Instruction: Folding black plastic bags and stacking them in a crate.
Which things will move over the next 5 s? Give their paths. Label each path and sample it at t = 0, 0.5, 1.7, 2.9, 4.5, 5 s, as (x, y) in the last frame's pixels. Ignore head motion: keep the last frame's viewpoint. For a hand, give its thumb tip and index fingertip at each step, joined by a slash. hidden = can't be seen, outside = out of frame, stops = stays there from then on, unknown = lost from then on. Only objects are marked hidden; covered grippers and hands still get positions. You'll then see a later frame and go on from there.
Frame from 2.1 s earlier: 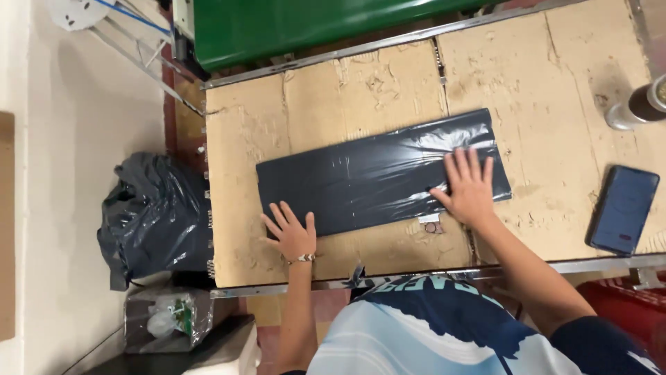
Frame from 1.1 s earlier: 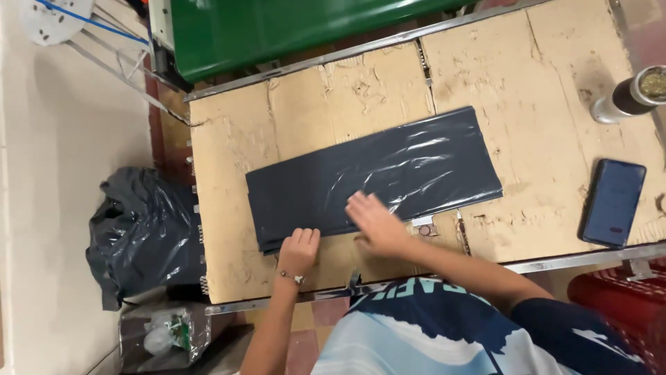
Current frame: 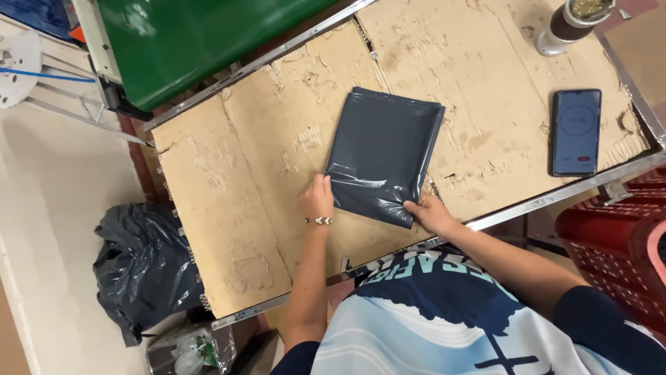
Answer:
black plastic bag bundle: (383, 156) (379, 152) (376, 203) outside hidden hidden
left hand: (328, 177)/(324, 182) (367, 184)/(355, 155) (363, 185)/(352, 173) outside (449, 316)/(449, 303) (369, 305)/(367, 296)
right hand: (405, 204)/(404, 207) (372, 223)/(369, 181) (463, 267)/(464, 249) outside unknown

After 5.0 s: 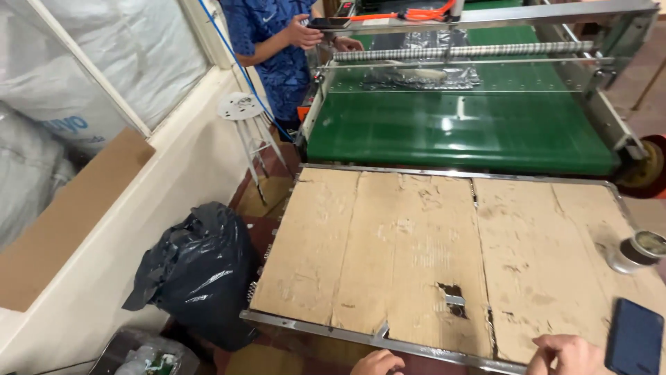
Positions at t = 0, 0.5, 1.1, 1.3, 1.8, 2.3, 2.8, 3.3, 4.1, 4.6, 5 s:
black plastic bag bundle: (421, 63) (421, 63) (421, 63) (421, 63) (421, 63) (421, 63) (421, 63) (421, 63) (422, 142) (402, 232) (422, 192)
left hand: (405, 372)/(403, 367) (404, 295)/(402, 294) (396, 274)/(389, 260) (397, 277)/(389, 260) (393, 269)/(386, 263) (387, 265)/(385, 261) (390, 240)/(389, 239) (394, 181)/(397, 189) (381, 201)/(374, 206) (360, 158)/(355, 155) (375, 137)/(368, 119)
right hand: (557, 348)/(539, 343) (481, 269)/(482, 259) (471, 268)/(481, 251) (470, 269)/(480, 252) (468, 266)/(478, 251) (469, 269)/(479, 251) (470, 271)/(480, 253) (471, 281)/(481, 260) (488, 260)/(504, 239) (522, 322)/(529, 331) (507, 211)/(513, 208)

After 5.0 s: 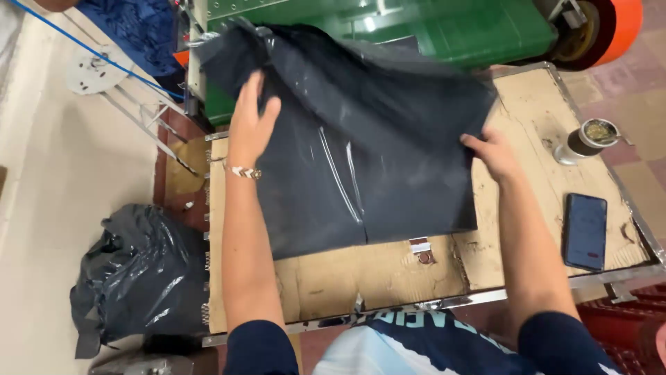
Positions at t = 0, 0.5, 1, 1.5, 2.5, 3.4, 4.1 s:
black plastic bag bundle: (359, 141) (344, 147) (347, 160) (354, 174) (352, 172) (358, 157) (356, 165)
left hand: (277, 99)/(258, 73) (269, 247)/(259, 252) (271, 251)/(266, 260) (274, 276)/(272, 280) (326, 219)/(309, 201) (349, 154)/(343, 141) (317, 166)/(303, 152)
right hand: (456, 136)/(460, 130) (449, 197)/(459, 191) (472, 209)/(487, 191) (484, 231)/(494, 214) (395, 215)/(399, 185) (410, 98)/(435, 85) (441, 126)/(431, 120)

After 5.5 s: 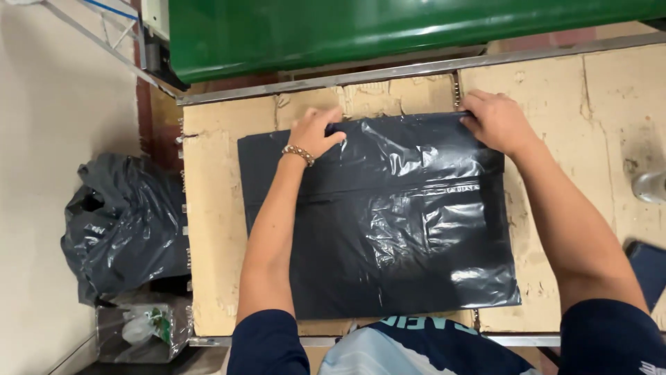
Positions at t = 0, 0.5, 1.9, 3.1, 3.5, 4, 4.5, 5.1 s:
black plastic bag bundle: (380, 217) (381, 204) (385, 239) (383, 249) (425, 245) (430, 240) (440, 259) outside
left hand: (346, 136)/(341, 110) (231, 149)/(229, 144) (358, 275)/(344, 243) (330, 316)/(330, 308) (350, 222)/(365, 249) (369, 226)/(361, 229) (428, 226)/(423, 216) outside
right hand: (461, 123)/(467, 114) (518, 111)/(521, 105) (392, 275)/(399, 236) (345, 314)/(343, 288) (415, 293)/(406, 285) (429, 291)/(427, 296) (454, 319)/(466, 301) outside

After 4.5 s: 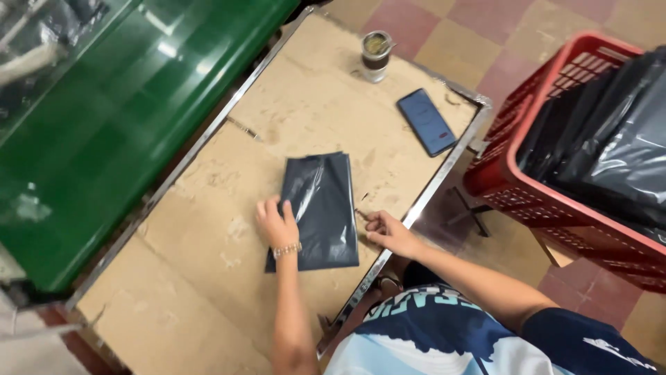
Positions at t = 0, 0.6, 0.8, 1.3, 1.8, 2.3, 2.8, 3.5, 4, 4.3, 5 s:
black plastic bag bundle: (317, 211) (550, 227) outside outside outside hidden hidden hidden hidden hidden hidden
metal mate cup with straw: (376, 55) (376, 55) (376, 55) (376, 55) (376, 55) (376, 55) (376, 55) (375, 63) (374, 63) (367, 68) (383, 149)
left hand: (287, 201)/(279, 199) (479, 241)/(469, 211) outside/(660, 244) outside outside (491, 282)/(491, 284) (307, 317)/(306, 311) (262, 322)/(261, 319) (271, 282)/(271, 284) (280, 252)/(281, 255) (282, 249)/(284, 255)
right hand: (367, 236)/(368, 219) (621, 237)/(625, 218) outside outside outside (568, 241)/(560, 228) (368, 253)/(361, 241) (380, 80)/(402, 46) (368, 74)/(377, 45) (356, 80)/(374, 49) (377, 177)/(371, 106)

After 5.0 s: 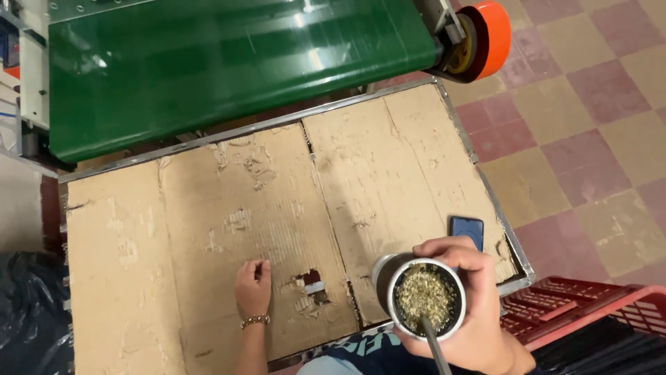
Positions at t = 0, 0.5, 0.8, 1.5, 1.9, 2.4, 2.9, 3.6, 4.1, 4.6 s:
black plastic bag bundle: outside outside outside outside outside (214, 105) (241, 202) (261, 230) (246, 226) (268, 281)
metal mate cup with straw: (421, 297) (421, 307) (425, 306) (429, 191) (432, 179) (426, 174) stops
left hand: (266, 263)/(264, 268) (267, 262)/(264, 267) (264, 255)/(264, 259) (234, 152)/(241, 158) (200, 139)/(219, 137) (201, 204)/(207, 200) outside (144, 373)/outside (132, 370)/(146, 374) outside
right hand: (399, 328)/(441, 263) (398, 338)/(442, 272) (399, 330)/(448, 272) (406, 203)/(449, 171) (413, 186)/(444, 165) (424, 207)/(452, 193) (362, 242)/(366, 255) (373, 278)/(367, 279) (356, 303)/(356, 302) unknown

